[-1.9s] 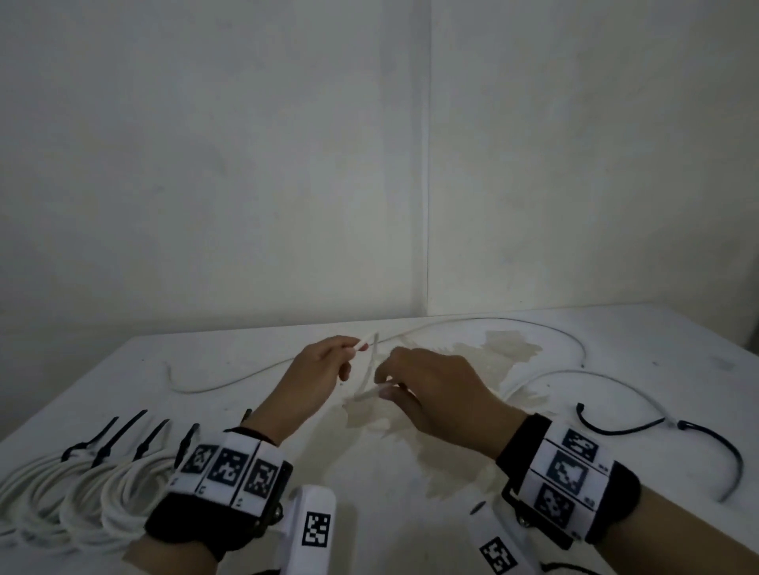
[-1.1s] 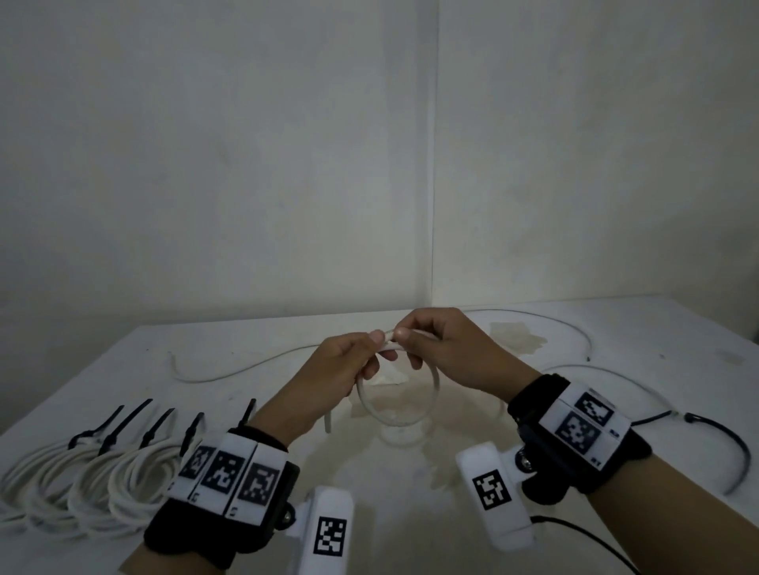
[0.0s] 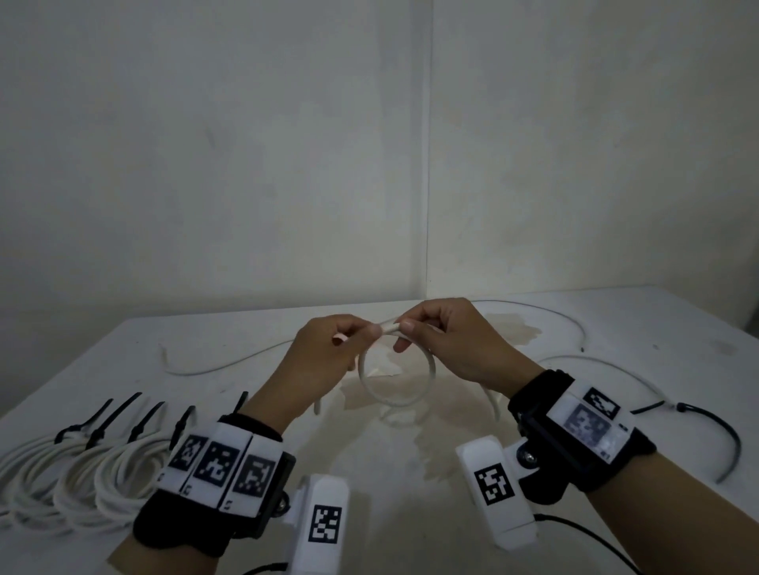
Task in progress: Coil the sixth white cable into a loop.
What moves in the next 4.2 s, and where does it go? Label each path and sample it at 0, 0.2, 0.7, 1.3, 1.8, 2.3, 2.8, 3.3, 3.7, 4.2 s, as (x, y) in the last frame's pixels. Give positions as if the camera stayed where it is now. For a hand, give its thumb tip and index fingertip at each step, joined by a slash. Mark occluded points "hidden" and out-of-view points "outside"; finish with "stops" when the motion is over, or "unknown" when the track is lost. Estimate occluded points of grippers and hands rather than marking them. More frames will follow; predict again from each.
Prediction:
white cable: (432, 379) (429, 379) (426, 396) (430, 381) (449, 380) (449, 368) (414, 310) (385, 305) (363, 357) (368, 329)
left hand: (374, 322)/(382, 333) (353, 336)/(369, 348) (390, 350)/(381, 349) (380, 336)/(369, 340) (381, 331)/(392, 371) (374, 329)/(393, 360) (349, 307)/(366, 331) (282, 304)/(294, 324) (300, 310)/(312, 335) (353, 326)/(364, 354)
right hand: (397, 321)/(394, 337) (405, 324)/(402, 338) (406, 323)/(406, 338) (406, 328)/(413, 345) (423, 323)/(429, 340) (427, 316)/(430, 331) (433, 317)/(438, 338) (460, 329)/(460, 333) (413, 376)/(410, 372) (362, 362)/(357, 368)

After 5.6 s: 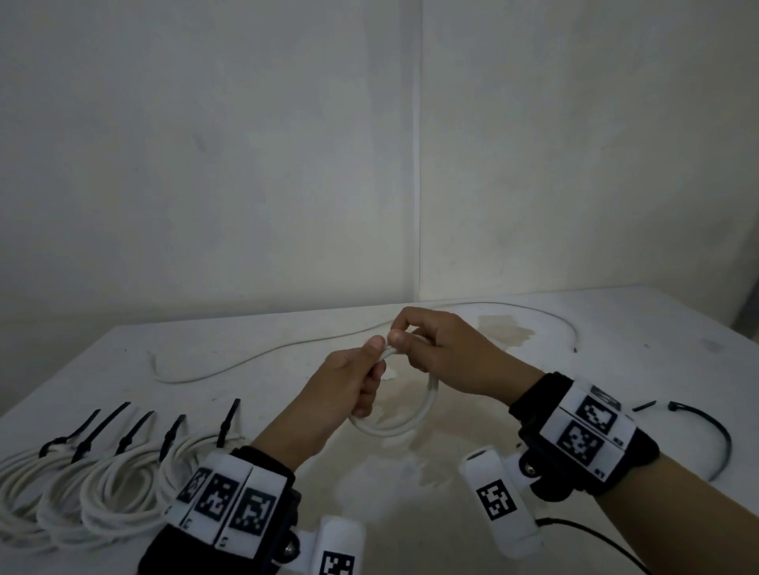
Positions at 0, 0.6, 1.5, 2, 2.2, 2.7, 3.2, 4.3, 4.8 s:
white cable: (409, 424) (321, 313) (363, 335) (408, 421) (417, 427) (417, 405) (406, 422) (405, 426) (419, 456)
left hand: (383, 331)/(377, 376) (251, 297)/(260, 328) (334, 321)/(349, 354) (378, 354)/(384, 395) (384, 352)/(383, 395) (364, 330)/(362, 370) (359, 331)/(360, 372) (368, 347)/(386, 386) (386, 345)/(393, 396)
right hand: (388, 330)/(396, 350) (439, 331)/(428, 329) (363, 396)/(364, 397) (391, 349)/(398, 351) (404, 341)/(403, 341) (411, 338)/(409, 366) (399, 365)/(391, 374) (409, 330)/(423, 376) (416, 318)/(407, 377)

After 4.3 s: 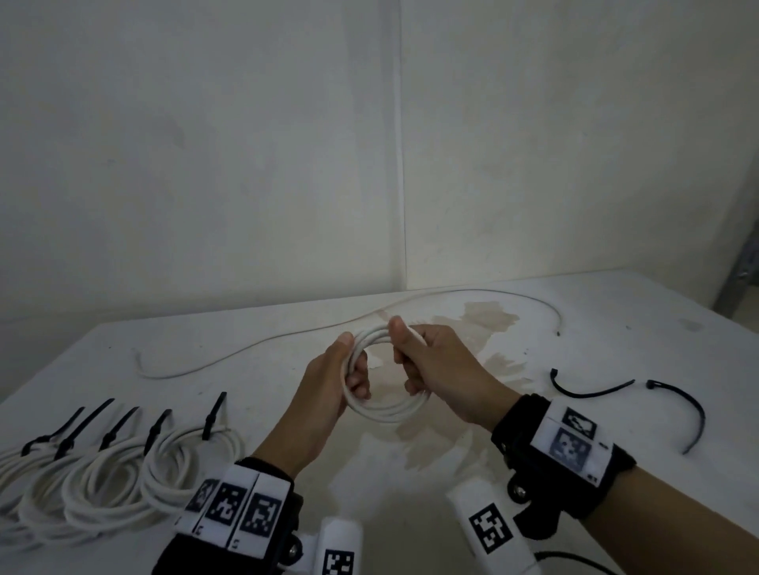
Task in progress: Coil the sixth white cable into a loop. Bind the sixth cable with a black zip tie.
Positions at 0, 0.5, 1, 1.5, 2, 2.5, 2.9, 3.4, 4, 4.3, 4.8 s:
white cable: (387, 411) (400, 440) (412, 447) (417, 427) (425, 437) (434, 424) (471, 432) (501, 416) (473, 408) (441, 401) (426, 417)
black zip tie: (585, 395) (585, 395) (585, 395) (585, 395) (585, 395) (585, 395) (585, 395) (576, 395) (533, 325) (462, 360) (436, 352)
left hand: (349, 335)/(368, 372) (367, 332)/(374, 382) (388, 341)/(408, 400) (373, 341)/(393, 380) (414, 345)/(406, 378) (409, 344)/(412, 372) (443, 348)/(437, 377) (462, 345)/(458, 369) (438, 339)/(436, 362) (408, 334)/(412, 359) (411, 340)/(398, 321)
right hand: (389, 316)/(403, 361) (394, 304)/(388, 363) (385, 323)/(406, 372) (409, 315)/(409, 349) (417, 327)/(415, 357) (430, 332)/(408, 335) (484, 328)/(460, 331) (598, 387)/(587, 374) (538, 328)/(526, 332) (471, 361)/(465, 356) (450, 350)/(453, 339)

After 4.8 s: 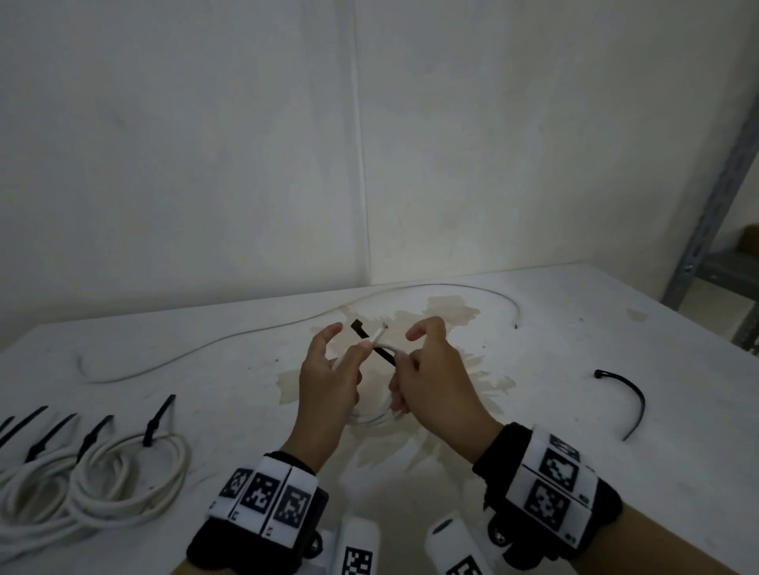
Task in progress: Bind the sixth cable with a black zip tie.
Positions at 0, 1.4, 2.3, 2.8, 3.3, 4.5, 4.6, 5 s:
white cable: (375, 415) (384, 433) (384, 432) (379, 433) (369, 434) (386, 441) stops
black zip tie: (379, 350) (381, 365) (377, 361) (371, 367) (353, 352) (378, 345) (381, 342) (381, 329)
left hand: (361, 338)/(348, 317) (356, 331)/(385, 344) (360, 336)/(386, 348) (358, 340)/(384, 366) (345, 348)/(364, 358) (369, 349)/(382, 358) (370, 350)/(383, 359) (370, 342)/(379, 364)
right hand: (399, 346)/(402, 336) (380, 361)/(378, 371) (373, 355)/(376, 372) (364, 354)/(367, 370) (353, 369)/(351, 370) (379, 304)/(377, 326) (384, 297)/(382, 316) (369, 318)/(376, 326)

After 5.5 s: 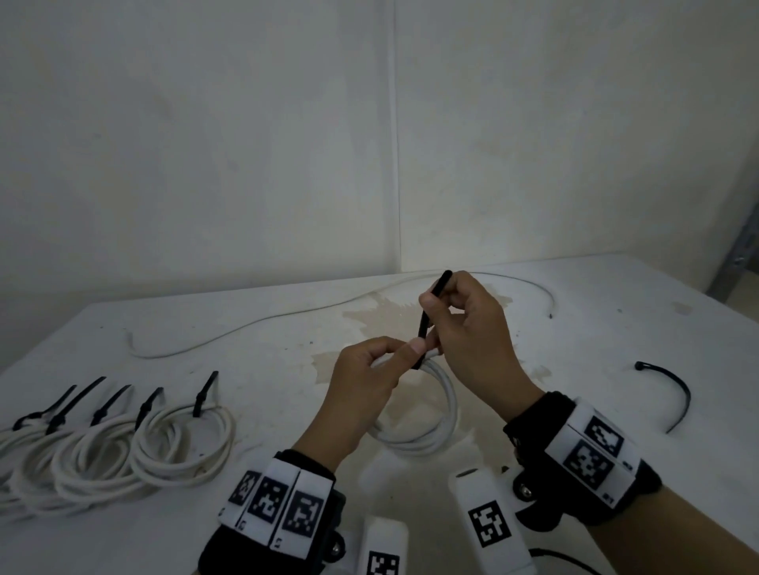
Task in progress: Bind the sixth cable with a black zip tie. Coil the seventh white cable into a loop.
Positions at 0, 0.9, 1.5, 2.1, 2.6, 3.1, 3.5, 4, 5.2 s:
white cable: (433, 436) (357, 420) (264, 457) (264, 431) stops
black zip tie: (427, 318) (345, 309) (232, 379) stops
white cable: (353, 299) (353, 299) (353, 299) (353, 299) (353, 299) (363, 271) (400, 254) (399, 264) (355, 374)
left hand: (415, 336)/(423, 355) (308, 362)/(318, 344) (196, 404)/(202, 422) (169, 318)/(165, 320) (198, 319)/(198, 313) (199, 332)/(193, 338) (192, 267)/(182, 287) (222, 263)/(240, 274) (323, 320)/(346, 332)
right hand: (421, 291)/(429, 302) (350, 346)/(325, 330) (292, 368)/(305, 349) (316, 334)/(329, 322) (324, 310)/(322, 296) (316, 274)/(318, 278) (355, 262)/(358, 264) (417, 270)/(419, 279) (352, 311)/(347, 314)

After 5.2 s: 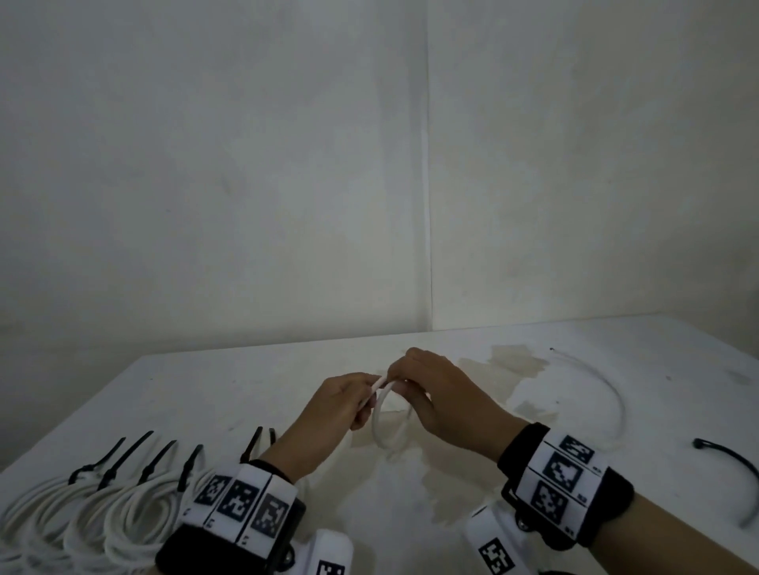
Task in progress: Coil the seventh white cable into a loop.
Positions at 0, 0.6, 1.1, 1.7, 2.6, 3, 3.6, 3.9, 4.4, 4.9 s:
white cable: (397, 445) (435, 432) (437, 429) (416, 420) (420, 415) (422, 415) (425, 424) (418, 419) (426, 424) (423, 415)
left hand: (364, 384)/(386, 399) (394, 387)/(398, 407) (370, 386)/(374, 402) (376, 384)/(367, 407) (367, 371)/(373, 384) (341, 377)/(355, 389) (387, 402)/(374, 390) (361, 385)/(351, 391) (369, 384)/(365, 423) (360, 376)/(366, 408)
right hand: (393, 378)/(387, 380) (403, 358)/(398, 367) (396, 359)/(399, 371) (401, 350)/(403, 363) (387, 362)/(389, 380) (391, 363)/(398, 385) (398, 362)/(405, 382) (394, 370)/(400, 384) (404, 375)/(409, 389) (403, 363)/(415, 379)

